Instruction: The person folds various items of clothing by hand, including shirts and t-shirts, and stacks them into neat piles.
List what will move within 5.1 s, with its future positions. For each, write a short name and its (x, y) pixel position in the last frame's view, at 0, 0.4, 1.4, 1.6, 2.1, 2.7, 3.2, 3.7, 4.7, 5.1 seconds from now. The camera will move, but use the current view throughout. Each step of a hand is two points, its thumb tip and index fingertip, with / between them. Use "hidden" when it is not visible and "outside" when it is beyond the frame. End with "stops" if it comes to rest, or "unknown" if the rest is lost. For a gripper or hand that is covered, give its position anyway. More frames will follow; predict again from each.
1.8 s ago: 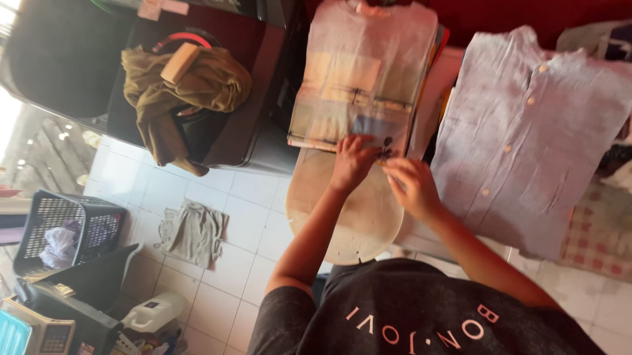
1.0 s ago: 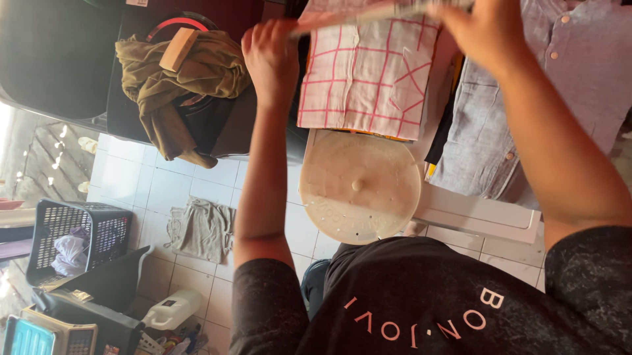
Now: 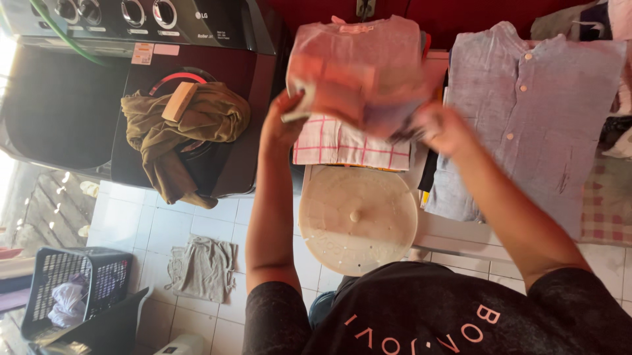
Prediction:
gray T-shirt with beach photo print: (357, 77) (484, 64) (568, 145) (509, 92) (486, 103) (495, 105) (493, 106) (486, 102) (494, 101) (494, 101)
left hand: (301, 93)/(307, 86) outside (493, 118)/(502, 99) (448, 77)/(459, 64) (422, 183)/(413, 180) (426, 176)/(428, 172) (426, 181)/(430, 177) (416, 160)/(413, 162) (447, 134)/(441, 114) (433, 152)/(427, 128)
right hand: (427, 103)/(423, 106) outside unknown

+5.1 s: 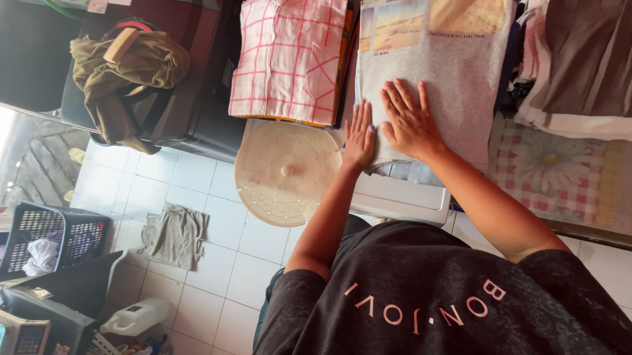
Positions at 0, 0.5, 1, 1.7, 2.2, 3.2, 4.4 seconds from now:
gray T-shirt with beach photo print: (431, 77) (431, 77) (431, 77) (426, 89) (425, 95) (425, 108) outside
left hand: (371, 127)/(367, 104) (385, 120)/(379, 91) (411, 126)/(398, 97) (486, 190)/(498, 153) (484, 183)/(493, 171) (455, 117)/(454, 82) (348, 17)/(350, 1)
right hand: (382, 125)/(384, 90) (392, 122)/(391, 92) (492, 143)/(510, 126) (508, 77)/(514, 81) (512, 71)/(531, 56) (504, 12)/(505, 19) (604, 24)/(598, 21)

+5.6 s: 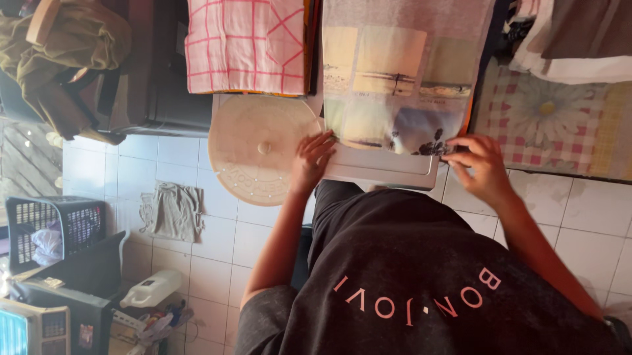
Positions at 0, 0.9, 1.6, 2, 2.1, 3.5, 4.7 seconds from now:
gray T-shirt with beach photo print: (400, 71) (410, 69) (404, 73) (406, 74) (406, 74) (418, 30) (415, 55)
light blue button-up shirt: (459, 127) (459, 127) hidden hidden hidden (412, 88) hidden
left hand: (328, 149)/(330, 141) (316, 126)/(322, 126) (319, 126)/(326, 128) (314, 127)/(322, 127) (315, 126)/(323, 126) (321, 31)/(326, 21) (339, 92)/(335, 93)
right hand: (452, 163)/(449, 159) (496, 119)/(496, 115) (461, 145)/(468, 141) (471, 148)/(472, 145) (468, 148)/(465, 148) (475, 44)/(487, 15) (470, 95)/(498, 69)

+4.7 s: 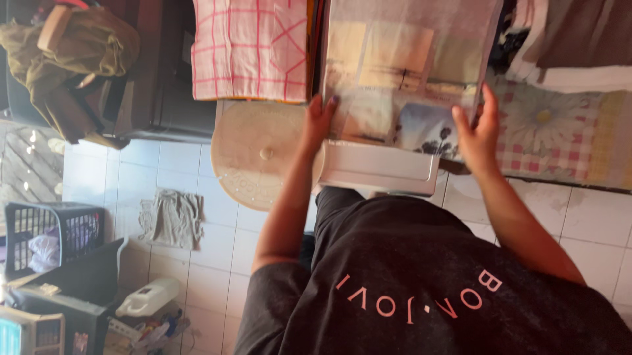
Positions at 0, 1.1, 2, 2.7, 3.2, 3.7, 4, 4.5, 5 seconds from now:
gray T-shirt with beach photo print: (407, 71) outside stops
white and pink checked shirt: (251, 45) (251, 45) (255, 33) (256, 39) (290, 79) outside (460, 32) (442, 50) (442, 42)
left hand: (335, 104)/(331, 105) (386, 75)/(367, 37) (281, 105)/(280, 95) (264, 117)/(251, 105) (238, 120)/(251, 116) outside (363, 103)/(371, 103) (369, 125)/(371, 127) (393, 83)/(381, 59)
right hand: (459, 110)/(484, 85) (430, 74)/(450, 39) (313, 107)/(314, 100) (306, 83)/(311, 64) (341, 85)/(342, 63) outside (527, 78)/(530, 56) (509, 123)/(510, 107) (427, 28)/(434, 23)

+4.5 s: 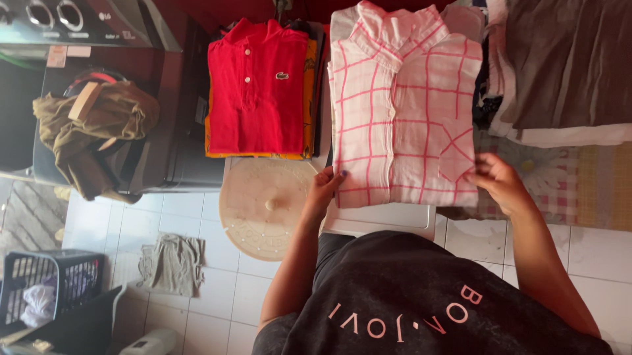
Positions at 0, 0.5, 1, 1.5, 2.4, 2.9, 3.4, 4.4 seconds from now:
left hand: (344, 173)/(347, 175) (360, 139)/(347, 120) (384, 115)/(374, 87) (385, 110)/(380, 83) (384, 104)/(384, 72) (388, 95)/(391, 68) (394, 93)/(397, 62) (388, 204)/(390, 188)
right hand: (469, 172)/(470, 157) (386, 95)/(391, 91) (385, 87)/(388, 87) (392, 84)/(389, 82) (395, 75)/(396, 77) (399, 76)/(399, 77) (402, 73)/(404, 73) (407, 124)/(410, 95)

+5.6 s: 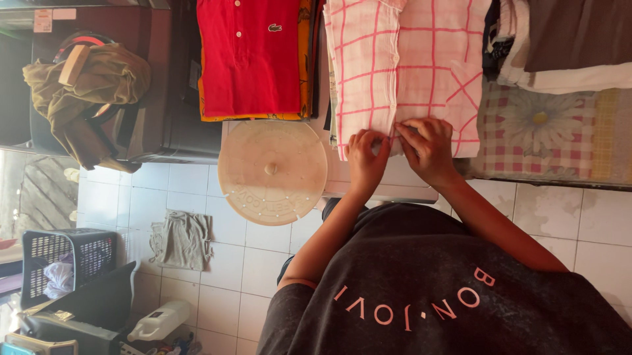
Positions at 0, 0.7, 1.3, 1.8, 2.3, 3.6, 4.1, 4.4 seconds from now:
white and pink checked shirt: (407, 69) (414, 66) (417, 60) (413, 51) outside (413, 50) stops
left hand: (386, 141)/(383, 141) (398, 154)/(397, 141) (349, 155)/(356, 150) (337, 109)/(348, 104) outside (359, 105)/(344, 83) (373, 130)/(369, 100) (329, 157)/(321, 135)
right hand: (401, 138)/(396, 125) (405, 133)/(409, 127) (487, 150)/(485, 145) (485, 102)/(473, 95) outside (465, 107)/(488, 73) (441, 121)/(461, 91) (392, 160)/(394, 144)

